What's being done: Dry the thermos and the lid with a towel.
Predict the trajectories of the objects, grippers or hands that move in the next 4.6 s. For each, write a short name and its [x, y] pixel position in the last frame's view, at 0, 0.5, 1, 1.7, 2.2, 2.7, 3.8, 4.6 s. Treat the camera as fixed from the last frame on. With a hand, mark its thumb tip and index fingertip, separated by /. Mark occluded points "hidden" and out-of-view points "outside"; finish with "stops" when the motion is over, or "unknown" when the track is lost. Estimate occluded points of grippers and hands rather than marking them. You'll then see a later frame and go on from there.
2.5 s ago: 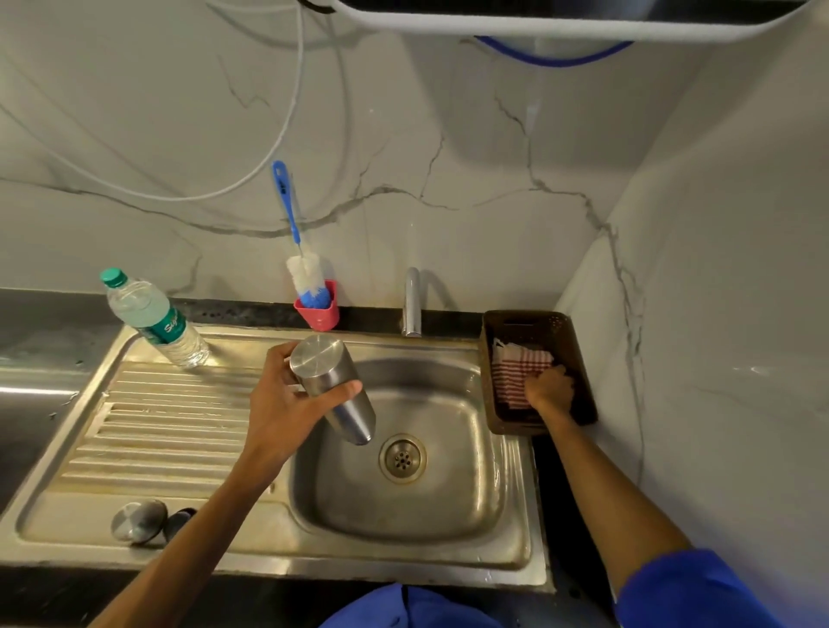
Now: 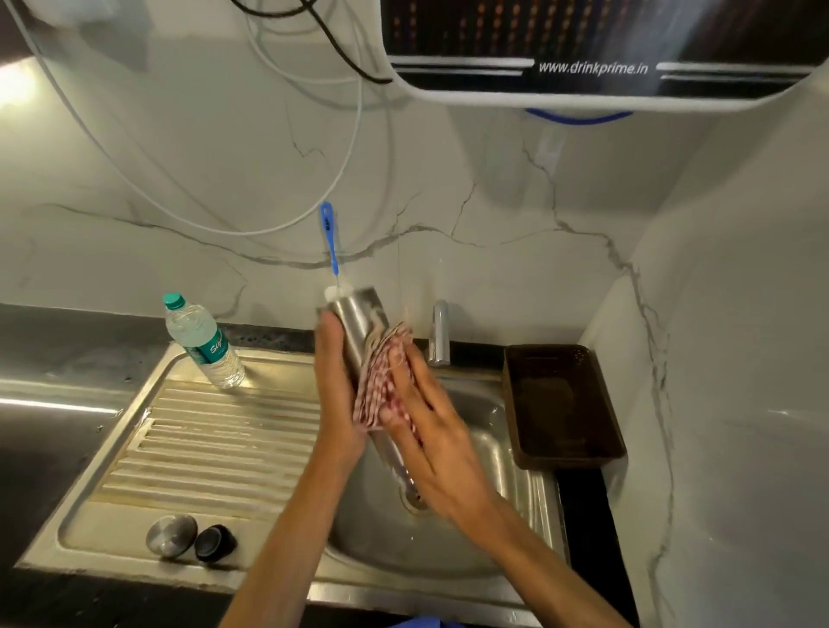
stainless steel thermos: [378, 388] [388, 408] [379, 357] [405, 404] [384, 391] [367, 378] [405, 373] [391, 335]
red and white checkered towel: [381, 375] [389, 343] [411, 373] [414, 368] [406, 377] [421, 372] [428, 335] [420, 345]
left hand: [344, 349]/[360, 339] [355, 314]/[393, 320] [375, 288]/[383, 303] [386, 329]/[386, 321] [359, 319]/[365, 315] [350, 320]/[330, 303] [416, 317]/[406, 305] [350, 265]/[401, 277]
right hand: [390, 389]/[407, 333] [395, 383]/[408, 325] [400, 418]/[421, 344] [436, 379]/[436, 340] [456, 407]/[439, 415] [473, 377]/[467, 373] [416, 340]/[439, 292] [414, 352]/[432, 288]

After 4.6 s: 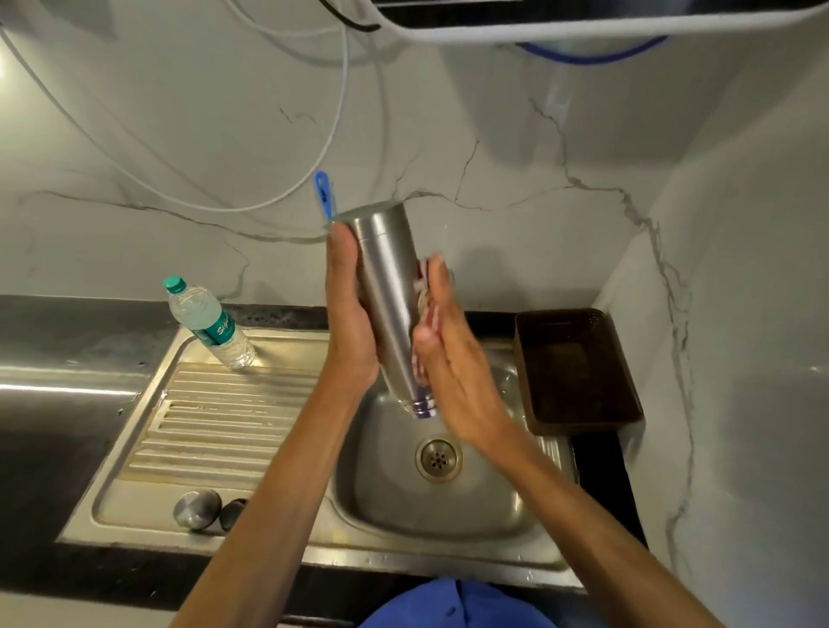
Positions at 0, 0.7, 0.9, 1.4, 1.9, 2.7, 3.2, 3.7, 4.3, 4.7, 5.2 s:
stainless steel thermos: [392, 308] [428, 371] [428, 368] [421, 357] [431, 379] [434, 333] [392, 295] [391, 309] [371, 309] [385, 305] [421, 369]
red and white checkered towel: [424, 317] [451, 255] [460, 288] [419, 251] [430, 236] [463, 291] [428, 344] [445, 402] [449, 331] [422, 352] [392, 262]
left hand: [344, 235]/[400, 246] [414, 296]/[446, 287] [437, 283]/[429, 291] [387, 280]/[427, 272] [392, 295]/[439, 288] [434, 263]/[421, 269] [393, 240]/[393, 260] [367, 243]/[398, 250] [353, 246]/[374, 261] [361, 236]/[388, 266] [379, 297]/[411, 286]
right hand: [417, 325]/[433, 256] [432, 303]/[449, 244] [453, 303]/[491, 245] [423, 276]/[442, 215] [430, 265]/[450, 207] [467, 291]/[452, 266] [432, 393]/[418, 341] [458, 316]/[430, 335] [461, 337]/[440, 320] [421, 403]/[411, 359] [411, 292]/[405, 235]

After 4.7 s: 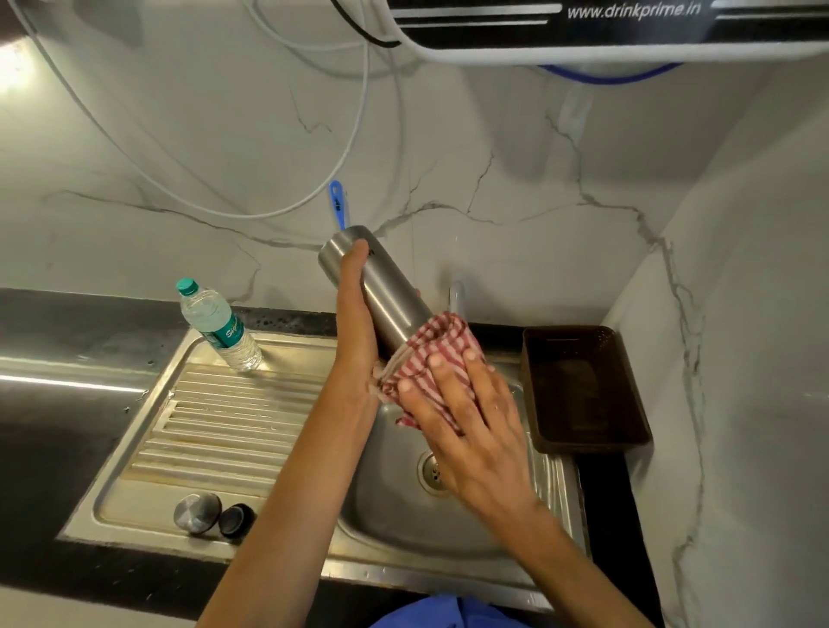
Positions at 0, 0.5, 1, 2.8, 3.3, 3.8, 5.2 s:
stainless steel thermos: [395, 317] [429, 383] [419, 395] [446, 393] [412, 333] [447, 387] [407, 354]
red and white checkered towel: [430, 365] [405, 275] [432, 279] [463, 297] [421, 400] [437, 348] [397, 482]
left hand: [375, 247]/[399, 277] [390, 309]/[422, 298] [430, 346]/[457, 330] [423, 307]/[467, 305] [368, 262]/[412, 291] [421, 323]/[446, 331] [399, 278]/[425, 312]
right hand: [427, 417]/[419, 373] [422, 306]/[418, 249] [429, 335]/[423, 274] [459, 332]/[485, 276] [434, 439]/[424, 388] [440, 370]/[456, 308] [416, 495]/[398, 440]

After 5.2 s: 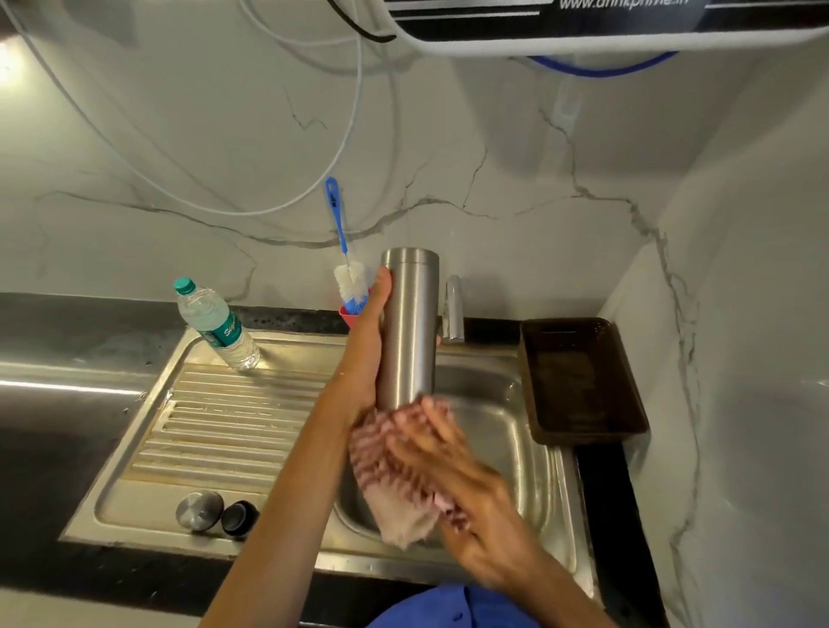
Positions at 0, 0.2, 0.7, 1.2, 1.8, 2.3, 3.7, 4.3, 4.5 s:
stainless steel thermos: [407, 347] [392, 352] [438, 380] [409, 372] [412, 354] [454, 411] [386, 332] [407, 351] [388, 358]
red and white checkered towel: [399, 473] [498, 401] [427, 375] [542, 378] [417, 445] [463, 325] [463, 443] [419, 420] [453, 476]
left hand: [398, 271]/[424, 306] [374, 277]/[410, 307] [424, 370]/[443, 370] [424, 300]/[426, 319] [385, 300]/[410, 329] [452, 330]/[478, 339] [363, 269]/[391, 291] [394, 283]/[403, 314] [398, 303]/[387, 304]
right hand: [418, 485]/[400, 431] [495, 413]/[482, 407] [449, 393]/[447, 343] [554, 379]/[544, 357] [438, 453]/[425, 414] [480, 349]/[474, 300] [474, 464]/[460, 423] [440, 445]/[423, 397] [463, 483]/[442, 442]

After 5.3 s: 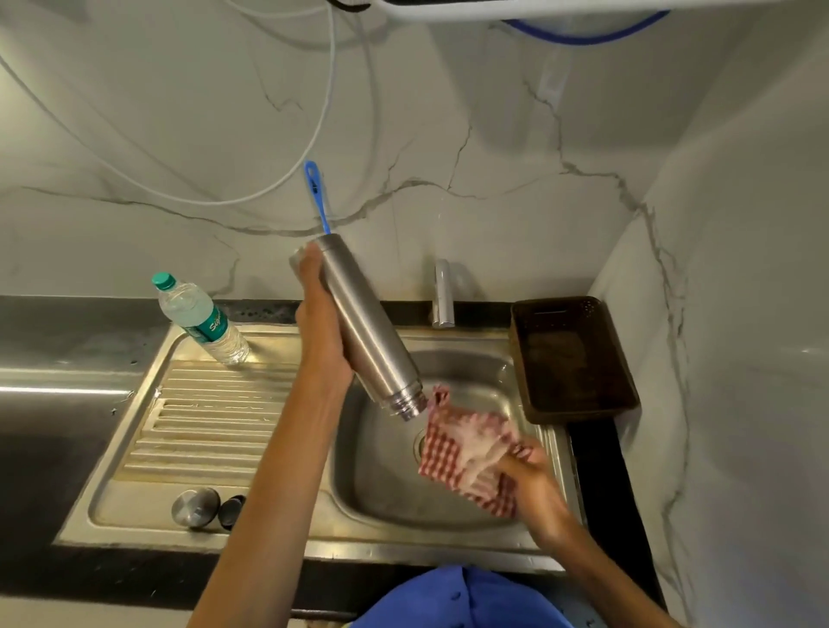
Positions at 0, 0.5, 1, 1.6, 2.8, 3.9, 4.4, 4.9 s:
stainless steel thermos: [364, 328] [420, 384] [423, 426] [415, 414] [344, 388] outside [68, 479] [71, 487]
red and white checkered towel: [469, 453] [515, 369] [452, 365] [417, 369] [546, 348] hidden hidden hidden
left hand: [326, 241]/[358, 275] [420, 427]/[370, 367] [431, 469]/[417, 387] [450, 404]/[424, 362] [340, 400]/[308, 370] [31, 536]/[62, 475] [30, 552]/[94, 487] [54, 532]/[103, 473]
right hand: [472, 449]/[457, 426] [524, 361]/[494, 348] [447, 369]/[429, 361] [433, 401]/[423, 339] [537, 372]/[530, 362] [205, 485]/[201, 485] [188, 508]/[198, 500] [202, 540]/[215, 486]

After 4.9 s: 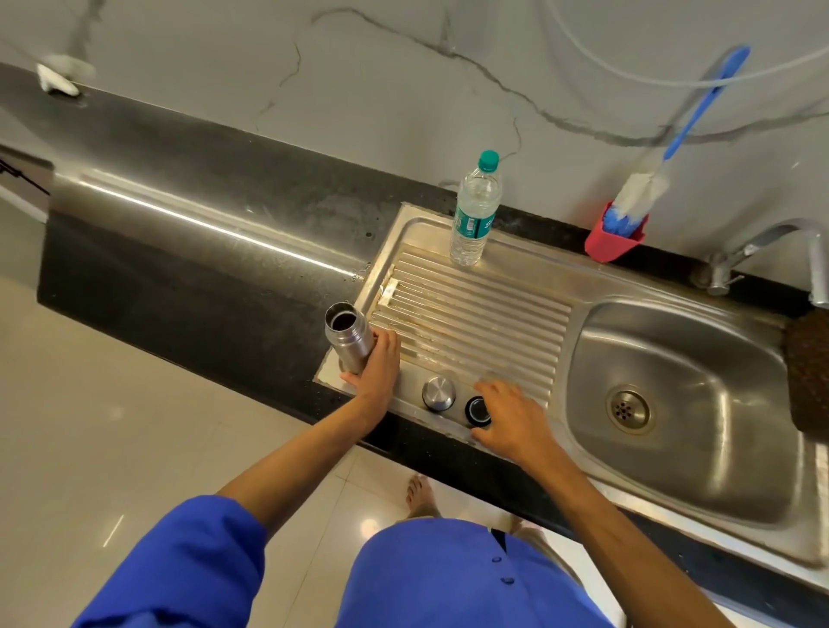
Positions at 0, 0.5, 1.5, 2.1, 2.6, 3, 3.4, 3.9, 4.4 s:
black thermos stopper lid: [478, 410] [532, 379] [733, 366] outside outside [825, 385] [812, 379] [807, 389] [803, 394]
left hand: [335, 374]/[371, 337] [507, 383]/[501, 364] [748, 341]/[773, 369] outside outside outside outside outside outside
right hand: [471, 429]/[476, 384] [524, 400]/[537, 358] outside outside outside outside outside outside outside

